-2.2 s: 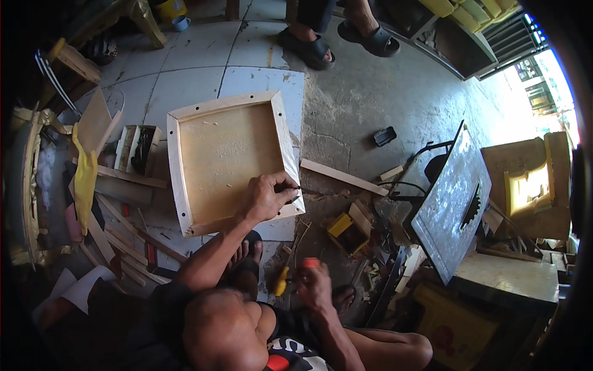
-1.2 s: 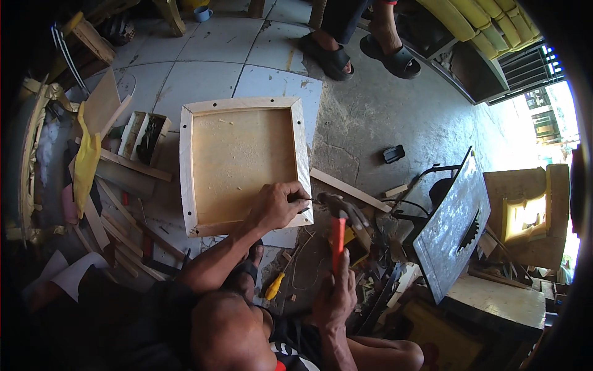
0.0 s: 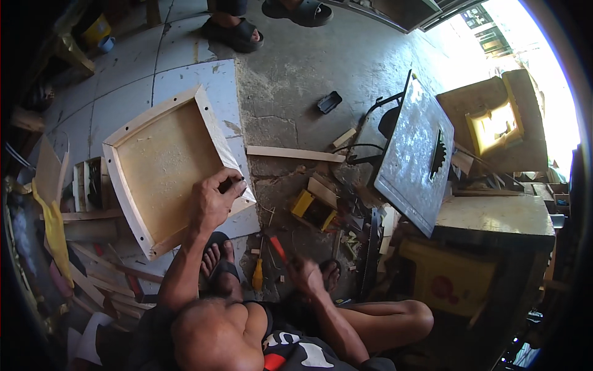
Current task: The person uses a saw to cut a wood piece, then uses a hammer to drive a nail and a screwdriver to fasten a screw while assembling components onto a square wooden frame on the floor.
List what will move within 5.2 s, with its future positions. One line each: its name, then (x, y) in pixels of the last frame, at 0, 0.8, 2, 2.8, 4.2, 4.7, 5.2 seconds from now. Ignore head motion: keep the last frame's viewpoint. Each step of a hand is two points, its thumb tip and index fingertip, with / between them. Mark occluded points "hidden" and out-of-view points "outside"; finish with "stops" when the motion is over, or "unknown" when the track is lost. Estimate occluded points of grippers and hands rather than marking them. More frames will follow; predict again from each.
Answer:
yellow-handled screwdriver: (258, 263) (258, 263) (268, 224) (235, 212) (221, 209) (216, 215) (227, 212)
small black screw: (240, 179) (239, 202) (246, 202) (250, 204) stops
left hand: (242, 184)/(239, 179) (238, 206)/(232, 197) (241, 209)/(244, 201) (244, 209)/(249, 199) stops
right hand: (292, 262)/(295, 254) (348, 205)/(356, 201) (321, 246)/(308, 223) (313, 237)/(284, 212) (286, 234)/(279, 194) (278, 233)/(265, 205) (287, 230)/(280, 213)

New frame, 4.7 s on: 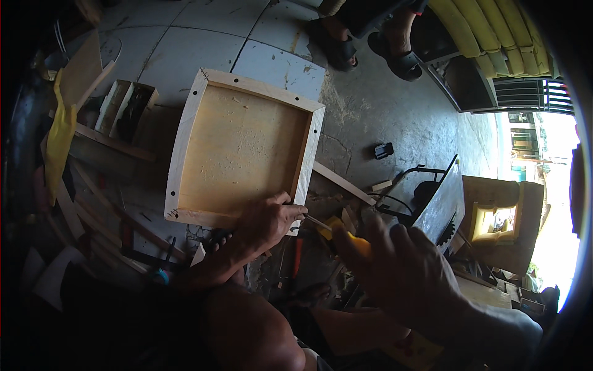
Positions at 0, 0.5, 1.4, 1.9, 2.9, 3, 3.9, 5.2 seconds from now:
yellow-handled screwdriver: (347, 237) (345, 237) (346, 231) (351, 235) (344, 238) (342, 239) (347, 237) (308, 267)
left hand: (294, 217)/(304, 211) (297, 217)/(305, 210) (305, 218)/(306, 216) (307, 219)/(304, 218) (298, 218)/(304, 211) (298, 218)/(306, 211) (299, 217)/(304, 210) (289, 224)/(296, 198)
right hand: (361, 261)/(360, 236) (365, 260)/(364, 245) (365, 242)/(365, 226) (368, 241)/(366, 223) (357, 260)/(363, 240) (361, 266)/(364, 247) (359, 261)/(359, 239) (309, 270)/(320, 266)

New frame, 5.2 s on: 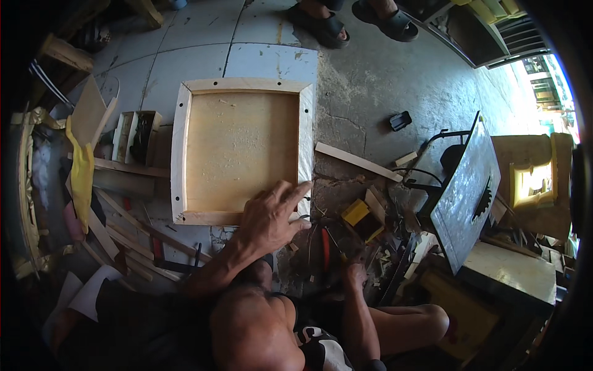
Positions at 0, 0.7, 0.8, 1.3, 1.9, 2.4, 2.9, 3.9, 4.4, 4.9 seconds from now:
yellow-handled screwdriver: (344, 257) (372, 251) (364, 245) (360, 239) (357, 233) (353, 225) (350, 220) (347, 216) (358, 223) (352, 213)
left hand: (302, 214)/(305, 186) (310, 205)/(291, 196) (311, 203)/(292, 197) (312, 203)/(293, 200) (311, 204)/(294, 202) (313, 204)/(295, 201) (311, 204)/(293, 201) (315, 208)/(296, 200) (318, 214)/(299, 192) (317, 220)/(313, 202)
right hand: (345, 260)/(357, 254) (387, 279)/(393, 255) (384, 274)/(387, 249) (378, 264)/(378, 244) (380, 257)/(377, 235) (374, 249)/(373, 230) (364, 242)/(368, 215) (368, 250)/(365, 216) (369, 255)/(358, 218) (377, 235)/(369, 204)

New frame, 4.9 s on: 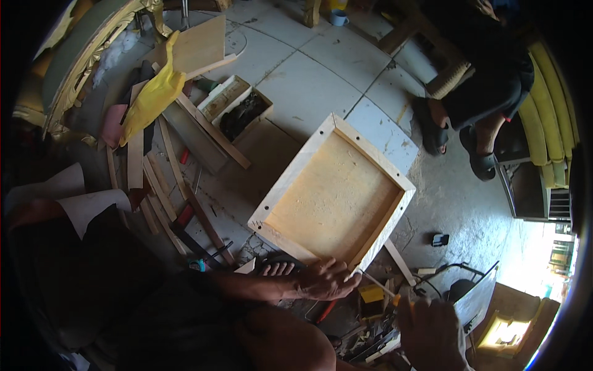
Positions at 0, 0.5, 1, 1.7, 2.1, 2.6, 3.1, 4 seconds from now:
left hand: (349, 286)/(357, 272) (351, 287)/(343, 283) (347, 286)/(340, 283) (348, 287)/(339, 282) (350, 285)/(340, 282) (348, 287)/(360, 277) stops
right hand: (403, 320)/(411, 298) (401, 321)/(405, 302) (399, 312)/(402, 292) (394, 323)/(400, 305) (394, 325)/(403, 304) (395, 329)/(402, 307) (396, 317)/(406, 311) (396, 306)/(409, 295)

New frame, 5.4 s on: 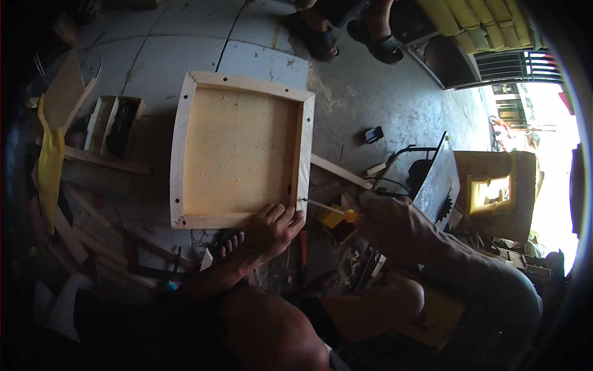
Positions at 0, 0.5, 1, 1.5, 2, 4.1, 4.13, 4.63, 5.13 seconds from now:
right hand: (362, 233)/(366, 224) (361, 229)/(363, 212) (367, 233)/(362, 208) (362, 233)/(363, 219) (355, 227)/(354, 207) (343, 247)/(350, 219) (344, 244)/(352, 219) (356, 245)/(347, 225) (355, 232)/(348, 211)

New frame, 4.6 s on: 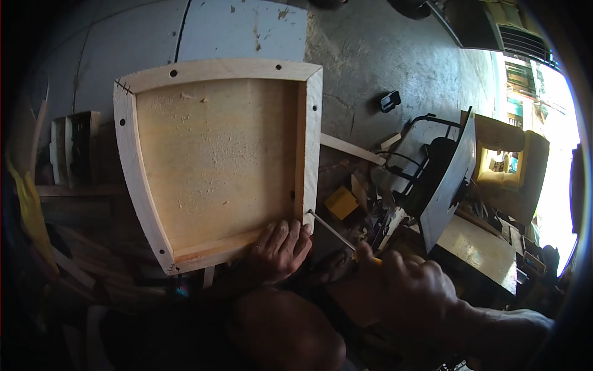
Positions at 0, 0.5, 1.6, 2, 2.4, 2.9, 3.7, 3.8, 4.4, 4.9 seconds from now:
square wooden-framed box with orange upholstery: (221, 162) (221, 162) (231, 153) (233, 150) (223, 140) (190, 131) (220, 183) (218, 203) (184, 186) (174, 128)
yellow-handled screwdriver: (361, 253) (363, 253) (308, 217) (309, 221) (316, 223) (320, 229) stops
small black screw: (309, 211) (309, 206) (287, 196) hidden hidden hidden hidden hidden hidden hidden
left hand: (302, 236)/(301, 227) (298, 232)/(301, 221) (283, 227)/(285, 222) (285, 219)/(278, 214) (265, 221)/(251, 208) (258, 222)/(257, 205) (240, 353)/(149, 268) outside/(123, 267) (276, 54)/(241, 79) (304, 35)/(273, 25)
right hand: (373, 281)/(365, 257) (375, 271)/(369, 246) (309, 229)/(313, 220) (313, 234)/(316, 225) (316, 233)/(316, 223) (267, 194)/(254, 178) (288, 284)/(292, 225) (292, 299)/(301, 243) (288, 244)/(324, 215) (285, 156)/(309, 119)

